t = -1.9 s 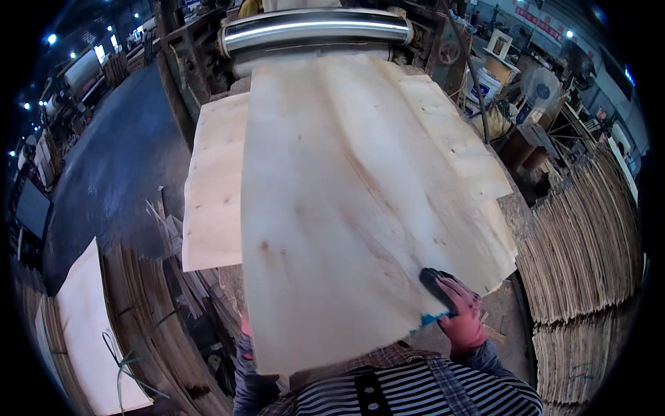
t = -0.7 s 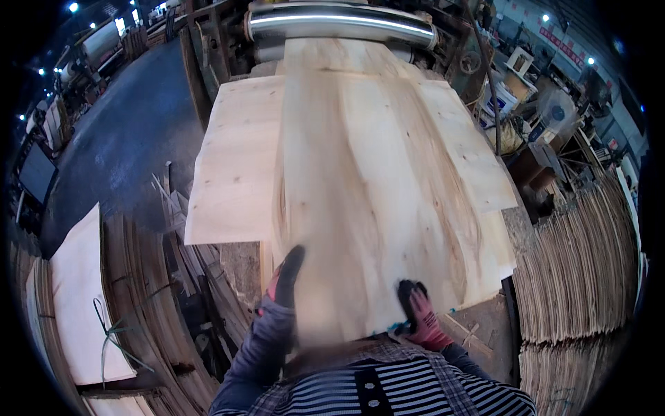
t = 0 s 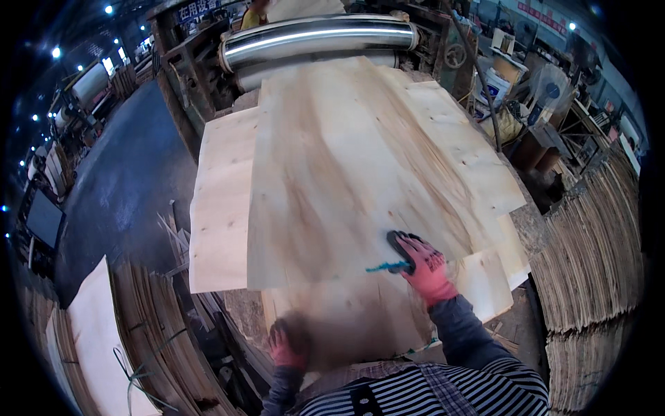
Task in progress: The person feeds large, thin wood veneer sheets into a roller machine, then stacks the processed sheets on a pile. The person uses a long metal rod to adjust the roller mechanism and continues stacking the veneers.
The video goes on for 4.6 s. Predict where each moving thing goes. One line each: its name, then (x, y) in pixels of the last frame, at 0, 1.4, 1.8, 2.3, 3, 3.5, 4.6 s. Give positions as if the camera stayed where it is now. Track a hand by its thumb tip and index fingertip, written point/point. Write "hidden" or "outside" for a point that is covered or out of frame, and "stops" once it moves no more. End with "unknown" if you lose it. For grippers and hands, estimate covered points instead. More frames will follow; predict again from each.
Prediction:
long metal rod: (481, 83) (481, 83) (481, 83) (485, 92) (489, 71) (460, 57) (434, 68)
left hand: (305, 341)/(278, 321) (608, 306)/(614, 296) (557, 210)/(557, 204) (517, 166)/(507, 156) (522, 147)/(507, 147) (504, 159)/(499, 162) (485, 133)/(477, 134)
right hand: (399, 272)/(399, 237) (560, 326)/(572, 304) (611, 260)/(615, 238) (599, 168)/(598, 152) (501, 69)/(492, 67) (485, 66)/(480, 68) (445, 39)/(438, 41)

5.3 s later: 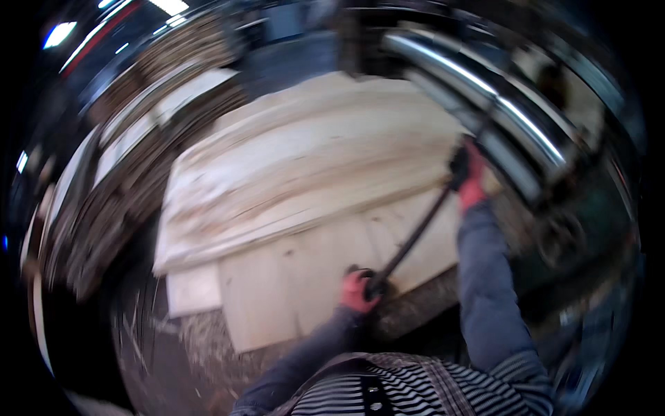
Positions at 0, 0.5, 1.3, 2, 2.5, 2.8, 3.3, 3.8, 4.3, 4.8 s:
long metal rod: (457, 177) (474, 149) (474, 145) (474, 146) (474, 144) (474, 145) (475, 144) (474, 142) (479, 134) (479, 138)
left hand: (379, 295)/(372, 279) (371, 290)/(370, 277) (370, 288)/(368, 276) (370, 289)/(369, 276) (370, 289)/(366, 277) (371, 290)/(368, 276) (371, 286)/(370, 278) (364, 289)/(362, 276) stops
right hand: (468, 140)/(468, 149) (461, 136)/(462, 138) stops

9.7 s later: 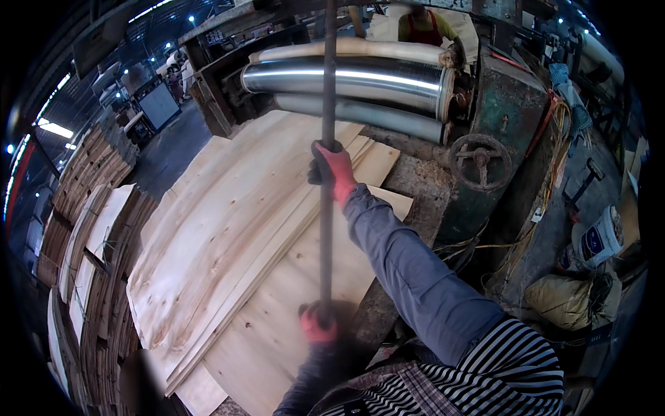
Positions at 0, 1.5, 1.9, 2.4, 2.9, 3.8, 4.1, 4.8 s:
long metal rod: (328, 141) (324, 152) (301, 208) (321, 247) (412, 265) (383, 274) stops
left hand: (330, 313)/(323, 312) (335, 352)/(329, 348) (329, 405)/(325, 397) outside (346, 376)/(324, 365) outside outside (142, 404)/(139, 400)
right hand: (316, 144)/(318, 146) (307, 149)/(312, 156) (287, 225)/(292, 229) (304, 318)/(303, 317) (411, 193)/(399, 198) outside/(196, 402) (231, 409)/(214, 393) (158, 332)/(152, 314)

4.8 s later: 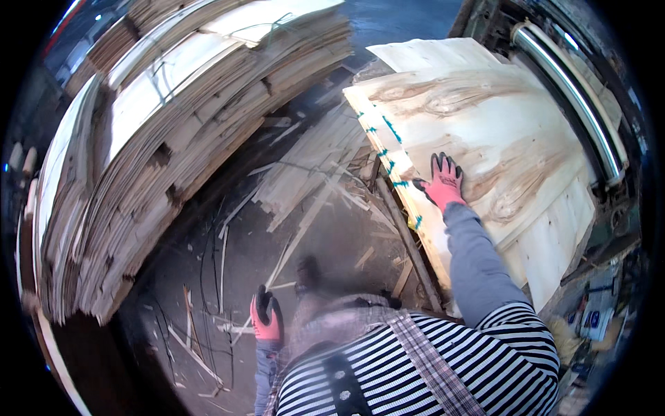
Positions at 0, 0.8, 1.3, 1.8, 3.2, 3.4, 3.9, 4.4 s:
brown-streaked veneer sheet: (483, 140) (493, 122) (500, 118) (516, 116) hidden hidden hidden hidden
brown-streaked veneer sheet: hidden (407, 143) (407, 143) (429, 127) (486, 131) (489, 105) (525, 104) hidden
pale knotted veneer sheet: hidden hidden hidden hidden (394, 70) (394, 70) (394, 70) (438, 52)
left hand: (273, 300)/(261, 289) (343, 107)/(348, 87) (345, 112)/(347, 99) (343, 97)/(349, 93) (352, 98)/(359, 103) (354, 106)/(356, 112) (347, 112)/(348, 117) (357, 90)/(370, 94)
right hand: (422, 183)/(436, 156) (458, 144)/(469, 130) (469, 136)/(480, 124) (491, 127)/(500, 116) (428, 144)/(450, 129) (436, 123)/(457, 110) (481, 123)/(497, 121) (367, 184)/(402, 179)

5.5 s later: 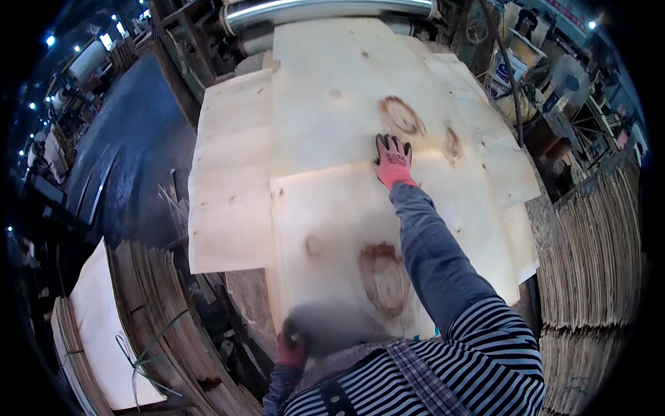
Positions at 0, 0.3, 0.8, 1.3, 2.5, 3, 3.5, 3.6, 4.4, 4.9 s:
pale knotted veneer sheet: (359, 88) (324, 91) hidden hidden hidden hidden hidden hidden hidden hidden
pale knotted veneer sheet: (359, 234) (359, 234) (350, 223) (357, 241) (366, 111) (332, 56) hidden hidden hidden hidden
pale knotted veneer sheet: hidden hidden hidden hidden (378, 272) (378, 272) (389, 196) (387, 204) (375, 159) (359, 150)
narrow veneer strip: hidden hidden hidden hidden hidden (473, 176) (473, 176) (473, 176) (467, 156) (367, 191)
left hand: (306, 336)/(290, 322) (307, 338)/(287, 319) (320, 320)/(297, 298) (341, 308)/(332, 293) (309, 322)/(297, 306) (309, 322)/(297, 306) (355, 306)/(356, 289) (333, 320)/(341, 297) (303, 304)/(315, 303) (309, 300)/(316, 302)
right hand: (373, 162)/(375, 139) (382, 255)/(389, 223) (424, 319)/(435, 287) (416, 330)/(424, 298) (389, 208)/(404, 186) (372, 219)/(383, 190) (420, 341)/(436, 310) (439, 342)/(452, 309) (471, 215)/(491, 209) (400, 251)/(403, 234)

